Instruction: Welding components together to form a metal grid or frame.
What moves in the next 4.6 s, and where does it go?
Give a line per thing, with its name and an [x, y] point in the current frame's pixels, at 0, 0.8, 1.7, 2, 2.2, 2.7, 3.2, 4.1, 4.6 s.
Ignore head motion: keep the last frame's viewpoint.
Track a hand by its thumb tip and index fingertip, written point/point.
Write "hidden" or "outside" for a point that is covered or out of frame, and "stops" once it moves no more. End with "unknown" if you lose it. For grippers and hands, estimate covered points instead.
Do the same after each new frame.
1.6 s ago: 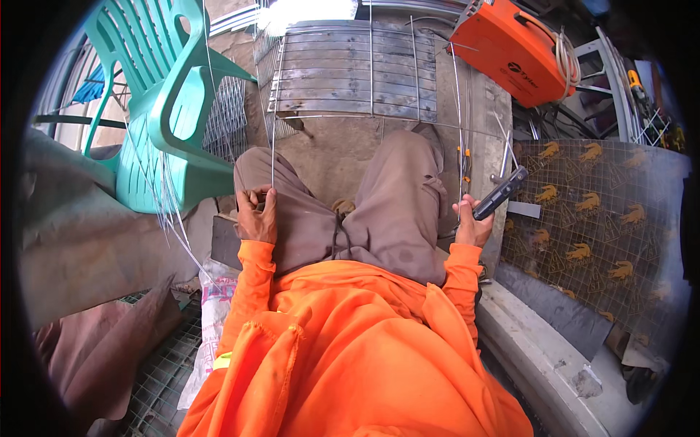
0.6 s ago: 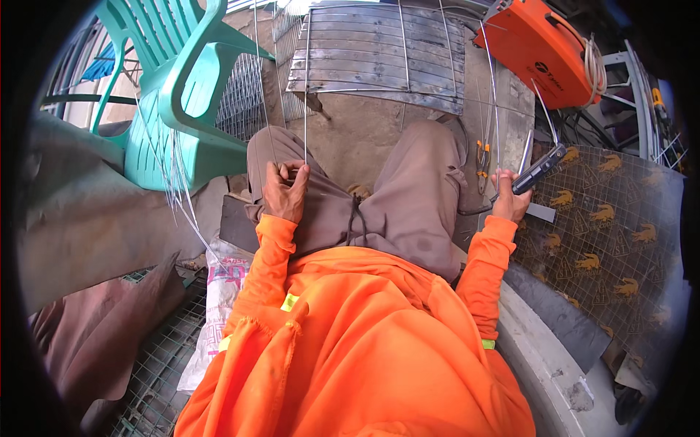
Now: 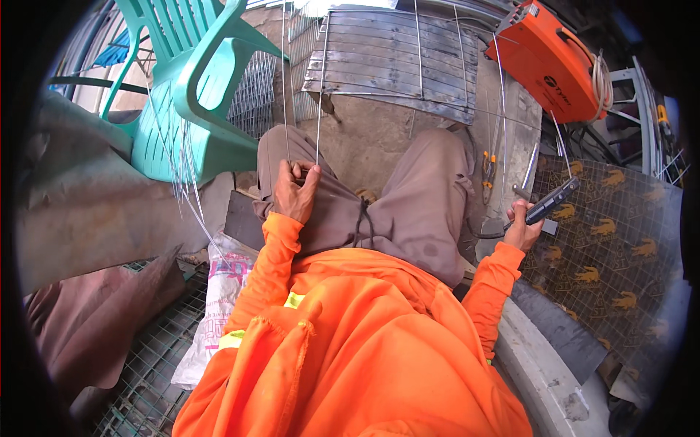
black welding electrode holder: [550, 202] [479, 196] [489, 199] [491, 198] [489, 195] stops
thin straight metal rod: [284, 82] [238, 53] [362, 49] [364, 46] [364, 43] [368, 51] stops
left hand: [317, 167]/[299, 175] [266, 121]/[278, 119] [372, 65]/[360, 67] [377, 48]/[361, 55] [374, 53]/[360, 54] [374, 62]/[363, 56] stops
right hand: [522, 201]/[528, 204] [454, 218]/[461, 206] [464, 215]/[469, 205] stops

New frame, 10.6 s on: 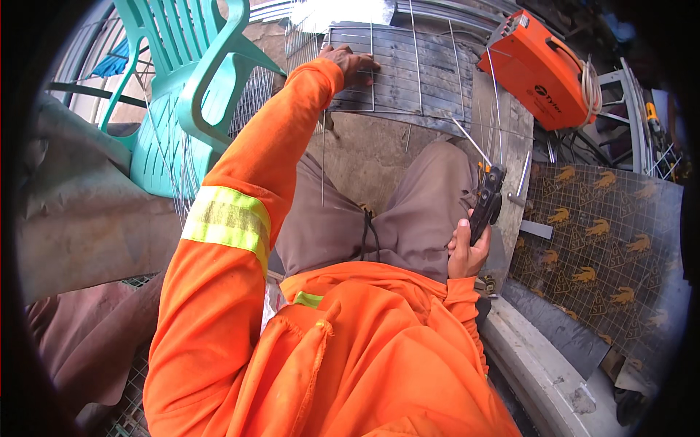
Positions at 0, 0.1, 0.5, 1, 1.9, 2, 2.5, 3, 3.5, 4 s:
thin straight metal rod: [372, 66] [372, 66] [371, 66] [371, 66] [371, 67] [372, 68] [372, 84] [376, 87] [354, 68] [374, 67]
left hand: [372, 84]/[376, 65] [372, 85]/[376, 66] [369, 83]/[374, 66] [368, 83]/[375, 66] [368, 81]/[375, 65] [369, 83]/[377, 64] [370, 81]/[374, 68] [375, 79]/[377, 68] [358, 73]/[357, 56] [376, 81]/[375, 59]

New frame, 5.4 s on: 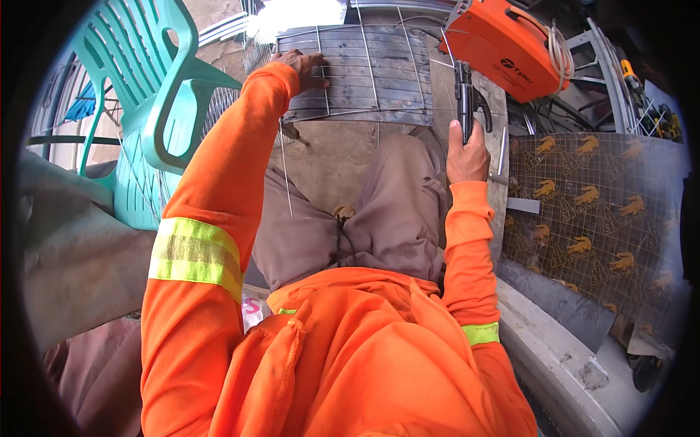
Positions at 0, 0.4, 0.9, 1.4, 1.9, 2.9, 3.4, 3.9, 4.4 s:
black welding electrode holder: [466, 102] [468, 97] [472, 104] [466, 100] [470, 106] [471, 112] [429, 167] [404, 165] [400, 165]
thin straight metal rod: [323, 69] [323, 68] [324, 69] [323, 69] [322, 70] [324, 69] [326, 88] [326, 96] [327, 96]
right hand: [456, 122]/[464, 123] [461, 116]/[471, 116] [460, 124]/[467, 126] [458, 122]/[467, 123] [458, 126]/[466, 128] [458, 125]/[465, 127] [421, 196]/[419, 188] [398, 194]/[403, 187] [396, 193]/[401, 185]

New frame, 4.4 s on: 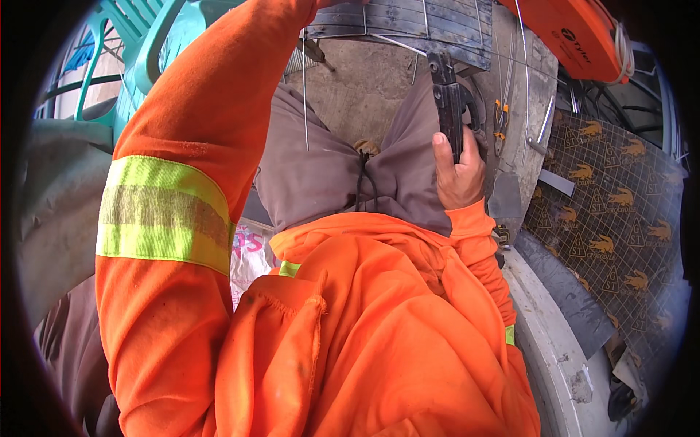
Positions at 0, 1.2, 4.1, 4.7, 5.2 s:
black welding electrode holder: [447, 105] [448, 106] [396, 128] stops
left hand: [368, 2]/outside outside outside unknown
right hand: [439, 137]/[444, 128] [438, 139]/[446, 125] [413, 160]/[419, 127] stops

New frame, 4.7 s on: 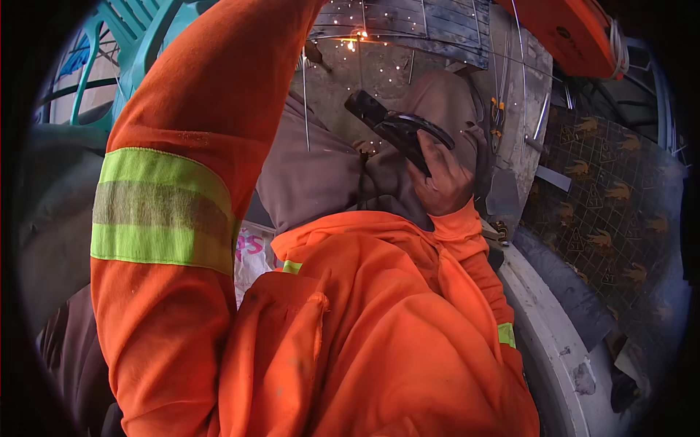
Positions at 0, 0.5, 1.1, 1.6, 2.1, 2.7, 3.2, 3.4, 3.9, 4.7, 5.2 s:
black welding electrode holder: [396, 130] [393, 129] [518, 39] outside outside outside outside outside outside [528, 16] [527, 12]
thin straight metal rod: [366, 16] [365, 14] outside stops
right hand: [413, 161]/[421, 130] [413, 161]/[418, 128] [496, 66]/[491, 70] outside/[431, 12] outside/[416, 10] outside/[409, 10] outside/[409, 10] outside/[410, 10] outside/[408, 11] [515, 29]/[518, 36] [513, 27]/[518, 29]

